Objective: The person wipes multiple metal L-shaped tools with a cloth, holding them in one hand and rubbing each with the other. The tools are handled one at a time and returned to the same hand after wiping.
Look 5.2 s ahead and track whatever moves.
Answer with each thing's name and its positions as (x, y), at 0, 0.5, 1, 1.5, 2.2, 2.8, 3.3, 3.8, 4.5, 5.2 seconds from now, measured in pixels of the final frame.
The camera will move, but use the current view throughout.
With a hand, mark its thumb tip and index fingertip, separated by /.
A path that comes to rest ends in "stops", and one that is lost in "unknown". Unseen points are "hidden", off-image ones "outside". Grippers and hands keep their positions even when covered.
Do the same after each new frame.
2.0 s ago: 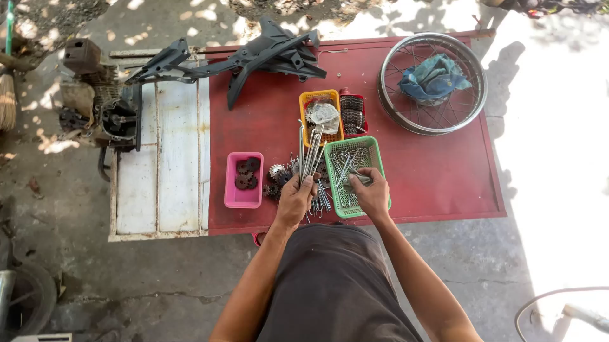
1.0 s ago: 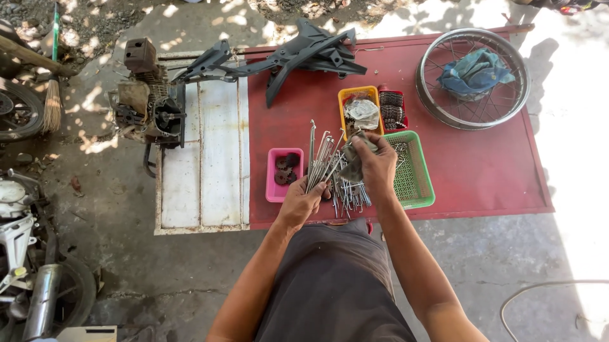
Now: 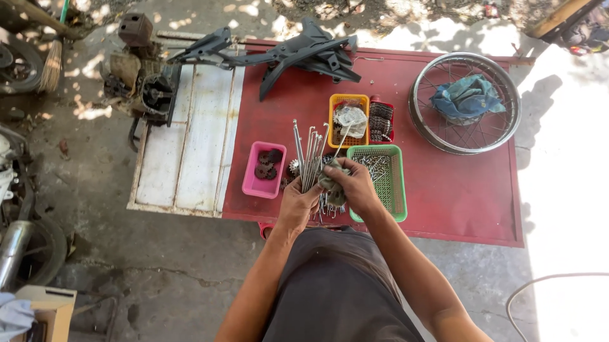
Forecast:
bunch of metal spokes: (309, 161) (304, 163) (293, 156) (307, 160) (309, 164) (300, 158) (307, 163) (327, 163) (344, 174) (321, 156)
dirty grey-green rag: (333, 181) (341, 159) (311, 180) (332, 173) (342, 162) (324, 178) (309, 193) (364, 168) (371, 182) (328, 186)
left hand: (323, 182)/(320, 185) (311, 184)/(313, 185) (300, 181)/(300, 181) (316, 182)/(315, 185) (316, 188)/(317, 189) (303, 187)/(302, 185) (314, 190)/(311, 190) (330, 191)/(329, 192) (361, 196)/(356, 194) (320, 182)/(321, 184)
right hand: (324, 170)/(326, 168) (348, 135)/(348, 137) (307, 162)/(309, 162) (329, 157)/(331, 158) (339, 143)/(343, 141) (323, 160)/(325, 162) (308, 178)/(309, 181) (371, 148)/(370, 152) (361, 168)/(363, 171) (319, 175)/(324, 172)

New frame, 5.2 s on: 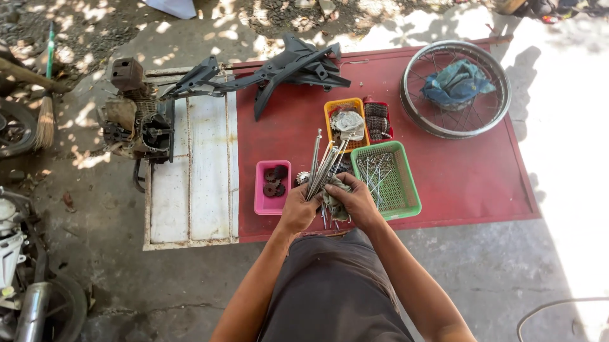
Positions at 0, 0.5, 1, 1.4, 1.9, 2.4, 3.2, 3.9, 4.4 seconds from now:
bunch of metal spokes: (323, 169) (318, 189) (314, 177) (351, 182) (350, 175) (326, 182) (312, 183) (339, 168) (339, 178)
dirty grey-green rag: (335, 198) (355, 192) (327, 206) (385, 175) (372, 198) (364, 176) (340, 200) (365, 199) (382, 172)
left hand: (327, 195)/(328, 197) (326, 222)/(321, 218) (330, 206)/(322, 203) (359, 208)/(359, 212) (368, 196)/(366, 200) (340, 210)/(336, 211) (328, 220)/(321, 212) (354, 192)/(355, 190) (359, 207)/(353, 206)
right hand: (325, 188)/(329, 184) (363, 172)/(365, 177) (322, 195)/(325, 195) (384, 157)/(385, 159) (365, 188)/(366, 188) (363, 158)/(365, 161) (340, 184)/(342, 186) (356, 186)/(357, 187) (379, 154)/(381, 158)

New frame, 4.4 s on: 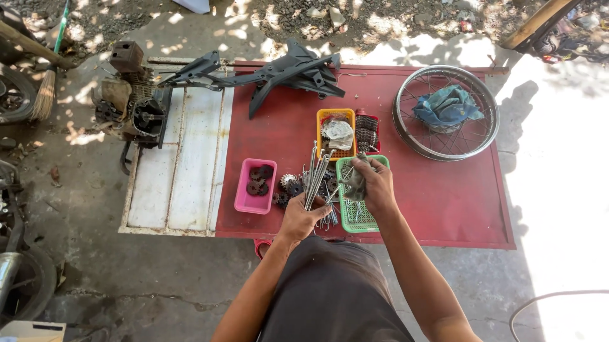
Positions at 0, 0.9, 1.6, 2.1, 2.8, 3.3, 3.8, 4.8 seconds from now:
bunch of metal spokes: (315, 179) (291, 182) (313, 176) (308, 186) (287, 182) (302, 173) (315, 183) (293, 177)
dirty grey-green rag: (357, 179) (321, 197) (334, 202) (345, 181) (320, 192) (310, 204) (359, 178) (329, 192)
left hand: (330, 210)/(325, 208) (300, 217)/(295, 210) (327, 200)/(327, 200) (326, 213)/(323, 212) (297, 217)/(292, 210) (305, 199)/(307, 201) (336, 213)/(330, 211) (299, 198)/(299, 203)
right hand: (356, 160)/(357, 164) (324, 177)/(324, 182) (325, 192)/(329, 193) (341, 164)/(342, 168) (322, 174)/(324, 178) (305, 185)/(308, 188) (356, 161)/(358, 163) (329, 173)/(330, 173)

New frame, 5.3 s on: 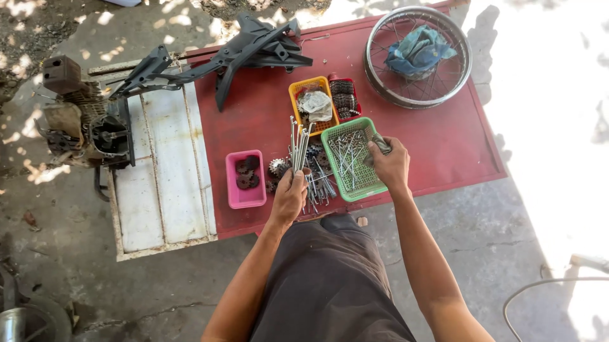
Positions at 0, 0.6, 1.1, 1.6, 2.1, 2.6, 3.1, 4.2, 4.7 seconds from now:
bunch of metal spokes: (300, 150) (308, 157) (279, 162) (268, 153) (297, 158) (308, 148) (313, 159) (286, 158) (306, 147)
dirty grey-green rag: (379, 146) (332, 165) (308, 172) (289, 174) (320, 150) (338, 147) (343, 140) (307, 156) (335, 144)
single metal spoke: hidden hidden (304, 145) (300, 140) (319, 135) (337, 115) (339, 138) (311, 138) (336, 128)
left hand: (296, 171)/(311, 173) (316, 173)/(329, 186) (286, 180)/(297, 190) (286, 174)/(288, 177) (299, 177)/(304, 191) (332, 166)/(328, 168) (326, 177)/(326, 185) (291, 183)/(293, 185) (315, 168)/(321, 171)
right hand: (368, 145)/(378, 143) (319, 160)/(320, 156) (297, 157)/(298, 158) (280, 168)/(280, 168) (316, 129)/(318, 137) (330, 131)/(329, 139) (339, 122)/(340, 132) (304, 141)/(302, 151) (328, 131)/(331, 142)

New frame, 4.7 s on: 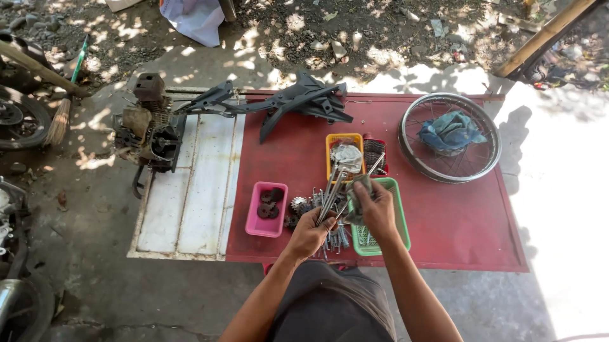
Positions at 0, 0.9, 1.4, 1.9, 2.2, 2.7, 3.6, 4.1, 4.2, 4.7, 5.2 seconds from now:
bunch of metal spokes: (330, 194) (297, 173) (284, 167) (298, 174) (300, 178) (333, 185) (305, 183) (301, 182) (299, 182) (344, 182) (333, 194)
dirty grey-green rag: (358, 198) (340, 198) (311, 202) (316, 196) (367, 171) (356, 203) (321, 205) (354, 197) (367, 193) (365, 205) (402, 177)
single metal spoke: (362, 183) (362, 154) (347, 169) (348, 163) (348, 179) (377, 162) (356, 180) (345, 196) (351, 193) (389, 163) (386, 186)
left hand: (334, 215)/(339, 220) (309, 194)/(316, 195) (291, 189)/(301, 196) (307, 199)/(309, 203) (322, 205)/(318, 204) (346, 205)/(349, 214) (312, 208)/(312, 216) (314, 215)/(312, 216) (315, 215)/(312, 215) (361, 200)/(363, 208) (360, 217)/(356, 219)
right hand: (354, 185)/(355, 195) (339, 183)/(342, 197) (319, 186)/(316, 199) (316, 180)/(314, 192) (373, 154)/(370, 163) (348, 192)/(352, 201) (324, 188)/(319, 198) (369, 182)/(365, 191) (387, 175)/(381, 187) (361, 192)/(366, 207) (410, 157)/(409, 169)

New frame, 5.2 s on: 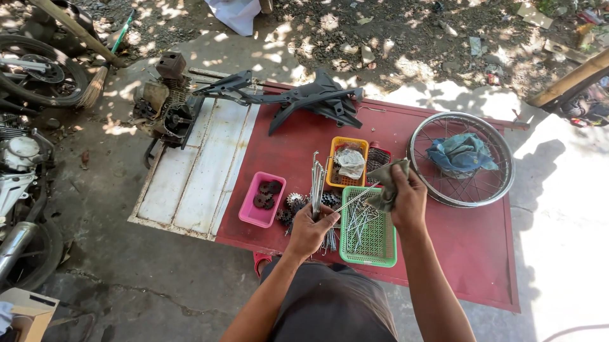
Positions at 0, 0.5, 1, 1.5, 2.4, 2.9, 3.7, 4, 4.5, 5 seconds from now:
bunch of metal spokes: (317, 188) (300, 175) (291, 180) (295, 173) (325, 190) (300, 179) (296, 187) (302, 180) (324, 189) (325, 188)
dirty grey-green rag: (386, 183) (309, 201) (342, 205) (303, 203) (351, 204) (347, 189) (329, 205) (341, 197) (357, 199) (340, 210)
single metal spoke: (369, 189) (343, 166) (334, 203) (345, 173) (373, 176) (343, 187) (331, 199) (343, 191) (370, 182) (368, 174)
left hand: (338, 216)/(335, 217) (309, 197)/(308, 207) (298, 214)/(294, 214) (300, 194)/(298, 205) (335, 208)/(337, 222) (310, 208)/(306, 211) (292, 206)/(287, 220) (301, 201)/(300, 213) (338, 217)/(334, 218) (334, 205)/(338, 219)
right hand: (398, 165)/(395, 176) (311, 189)/(309, 200) (365, 196)/(356, 201) (314, 195)/(303, 195) (354, 187)/(351, 197) (360, 174)/(356, 182) (346, 193)/(340, 197) (354, 184)/(347, 190) (362, 183)/(360, 195) (336, 195)/(334, 206)

